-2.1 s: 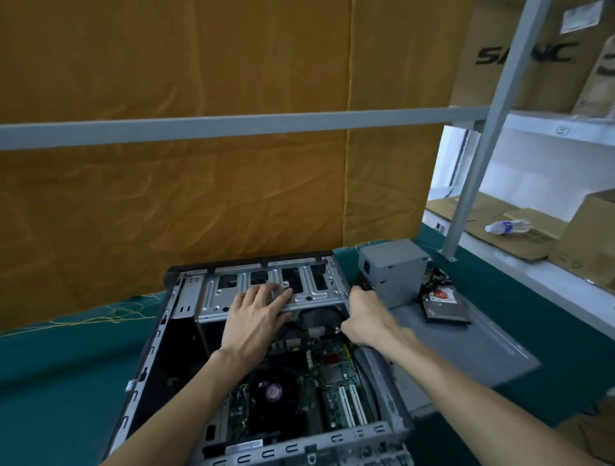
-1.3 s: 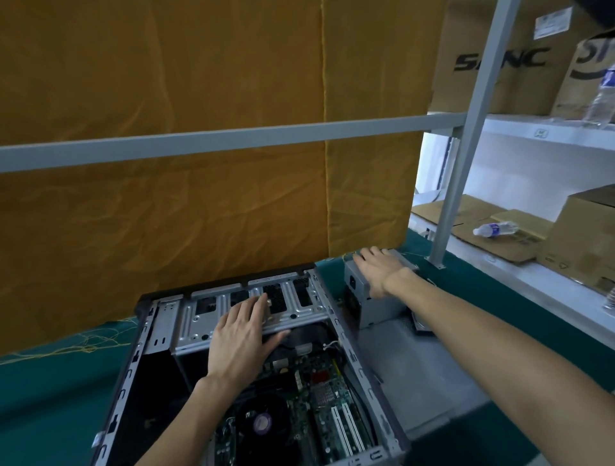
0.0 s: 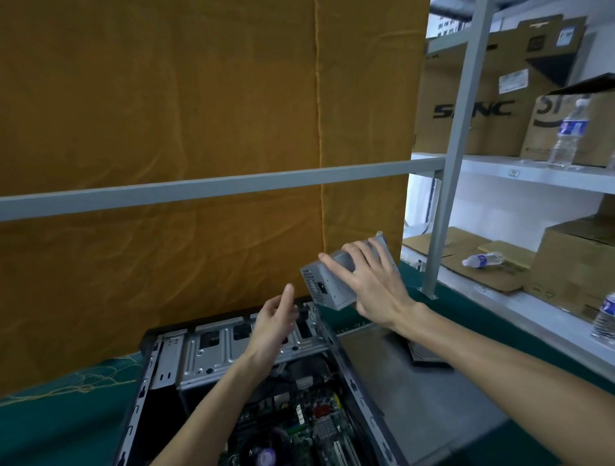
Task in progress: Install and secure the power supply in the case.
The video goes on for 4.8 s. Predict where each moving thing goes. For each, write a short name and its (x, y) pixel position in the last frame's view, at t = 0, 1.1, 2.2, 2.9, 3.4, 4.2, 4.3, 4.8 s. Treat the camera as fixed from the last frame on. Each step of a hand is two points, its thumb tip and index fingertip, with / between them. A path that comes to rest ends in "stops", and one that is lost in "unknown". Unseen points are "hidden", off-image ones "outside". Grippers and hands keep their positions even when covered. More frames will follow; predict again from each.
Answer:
gray metal power supply: (344, 276) (212, 366) outside outside outside outside outside outside
yellow and black power cables with white plugs: hidden (236, 276) (215, 350) (197, 382) (199, 369) (205, 366) stops
left hand: (292, 283)/(291, 291) (217, 362)/(180, 291) (146, 445)/(172, 406) (139, 465)/(115, 389) (111, 428)/(131, 405) (117, 427)/(127, 405) (125, 422)/(128, 403) (107, 425)/(127, 404)
right hand: (362, 298)/(328, 250) (233, 276)/(249, 293) (183, 370)/(192, 400) (157, 411)/(203, 395) (162, 410)/(192, 403) (164, 401)/(189, 407) (163, 397)/(185, 406) (154, 414)/(213, 407)

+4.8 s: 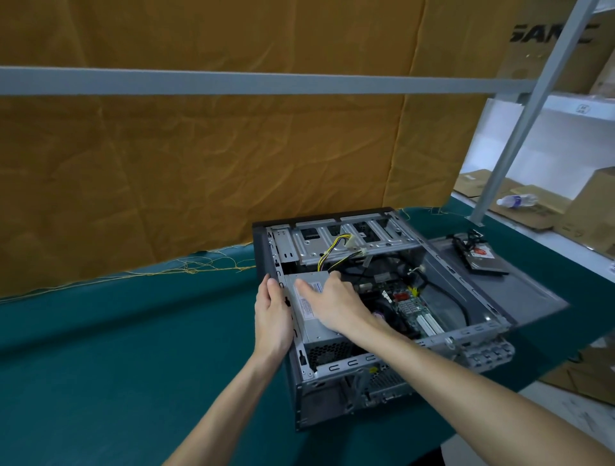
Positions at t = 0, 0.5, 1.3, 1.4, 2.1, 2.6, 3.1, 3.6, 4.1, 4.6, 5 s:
gray metal power supply: (319, 319) (318, 322) (321, 331) (320, 331) (322, 331) (320, 327) (321, 329) (322, 329) (321, 328) (325, 337) (323, 331)
left hand: (268, 279)/(267, 272) (274, 281)/(268, 272) (282, 295)/(270, 286) (283, 295)/(271, 286) (297, 312)/(286, 300) (295, 344)/(284, 309) (288, 347)/(302, 316) (288, 349)/(301, 320) (287, 351)/(301, 322) (288, 352)/(296, 314) (290, 350)/(296, 313)
right hand: (300, 276)/(332, 281) (299, 273)/(303, 283) (291, 282)/(309, 297) (290, 281)/(308, 298) (293, 287)/(302, 297) (292, 288)/(301, 291) (293, 288)/(300, 290) (299, 295)/(299, 287) (299, 290)/(300, 287) (288, 274)/(307, 301) (292, 282)/(317, 306)

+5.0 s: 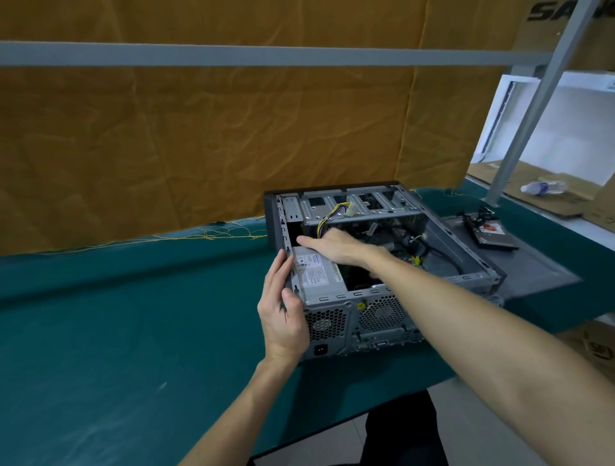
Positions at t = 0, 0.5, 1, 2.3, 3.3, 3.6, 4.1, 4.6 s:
gray metal power supply: (319, 277) (319, 275) (327, 266) stops
yellow and black power cables with white plugs: (331, 213) (332, 212) (332, 216) hidden hidden (364, 247) (364, 238) (364, 239)
left hand: (286, 284)/(294, 257) (290, 282)/(301, 262) (302, 217)/(316, 214) (361, 246)/(364, 237) (372, 245)/(369, 242) (393, 235)/(397, 237) (384, 222)/(391, 224) (390, 212)/(399, 227)
right hand: (294, 235)/(317, 260) (308, 232)/(309, 252) (343, 207)/(340, 204) (395, 207)/(400, 202) (396, 205)/(401, 205) (397, 206)/(399, 207) (380, 224)/(385, 212) (387, 207)/(389, 216)

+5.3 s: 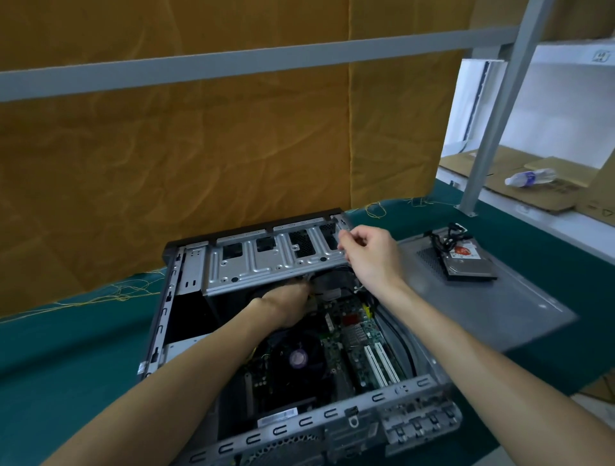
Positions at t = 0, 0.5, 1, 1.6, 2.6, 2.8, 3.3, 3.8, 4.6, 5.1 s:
yellow and black power cables with white plugs: (309, 293) (310, 284) hidden hidden (305, 299) (305, 299) (306, 301) (307, 301) (303, 302) (283, 311)
left hand: (306, 303)/(310, 293) (306, 304)/(307, 296) (304, 302)/(307, 288) (301, 291)/(301, 276) (277, 316)/(301, 303) (286, 317)/(294, 310) (284, 319)/(290, 313) (283, 320)/(290, 314) (285, 321)/(292, 314) (256, 309)/(285, 315)
right hand: (343, 230)/(346, 253) (340, 231)/(344, 253) (340, 231)/(343, 254) (338, 234)/(343, 257) (326, 297)/(327, 308) (330, 298)/(327, 307) (323, 299)/(321, 308) (325, 307)/(325, 310) (318, 296)/(318, 303) (295, 295)/(299, 303)

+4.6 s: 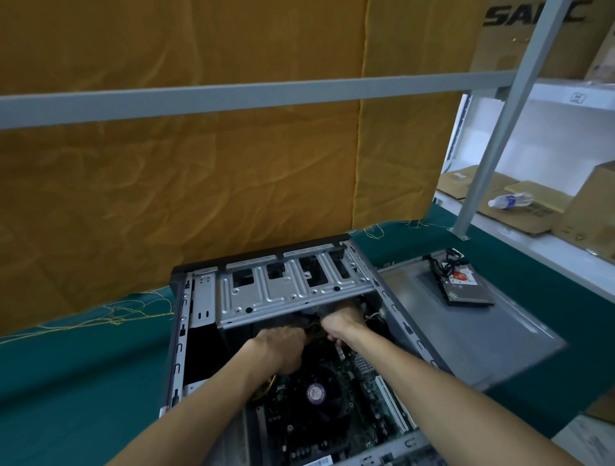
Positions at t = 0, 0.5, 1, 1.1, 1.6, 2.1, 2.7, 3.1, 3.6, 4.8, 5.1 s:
yellow and black power cables with white plugs: (313, 330) (296, 340) (292, 362) (291, 362) (288, 360) (286, 352) (298, 346) (310, 340) (288, 347) (315, 340) (316, 341)
left hand: (296, 350)/(302, 342) (271, 340)/(299, 346) (249, 347)/(262, 337) (247, 344)/(262, 332) (267, 343)/(271, 340) (252, 341)/(253, 347) (294, 334)/(297, 330) (305, 319)/(310, 329) (282, 317)/(288, 333) (292, 337)/(294, 337) (297, 336)/(290, 334)
right hand: (327, 322)/(328, 330) (306, 323)/(309, 330) (306, 352)/(302, 335) (308, 353)/(301, 327) (305, 352)/(299, 334) (310, 352)/(289, 329) (304, 353)/(300, 347) (305, 360)/(309, 343) (282, 328)/(297, 333) (344, 351)/(320, 352) (336, 351)/(314, 347)

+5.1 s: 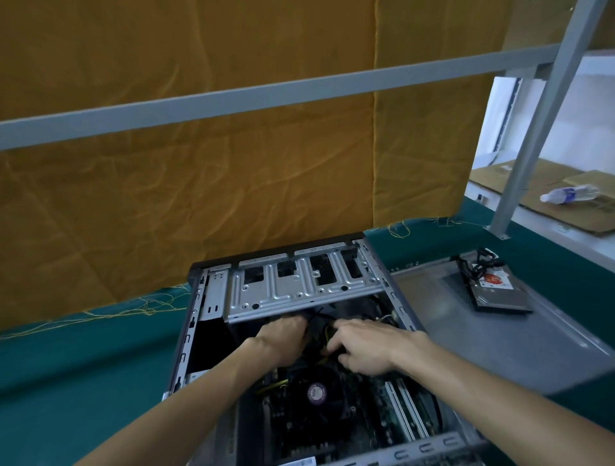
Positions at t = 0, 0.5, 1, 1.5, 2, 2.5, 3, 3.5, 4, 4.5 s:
yellow and black power cables with white plugs: (324, 341) (323, 342) (323, 344) (323, 345) (323, 345) (322, 348) (305, 360) (308, 361) (312, 361) (307, 352)
left hand: (305, 335)/(300, 333) (304, 326)/(304, 313) (298, 331)/(305, 310) (299, 331)/(303, 311) (302, 331)/(304, 312) (303, 329)/(300, 319) (263, 304)/(280, 306) (256, 303)/(264, 296) stops
right hand: (341, 353)/(321, 347) (338, 354)/(320, 344) (336, 356)/(320, 345) (339, 356)/(320, 348) (338, 356)/(320, 346) (330, 349)/(321, 351) (310, 337)/(314, 336) (312, 337)/(320, 329) (323, 334)/(321, 323) (321, 321)/(327, 336)

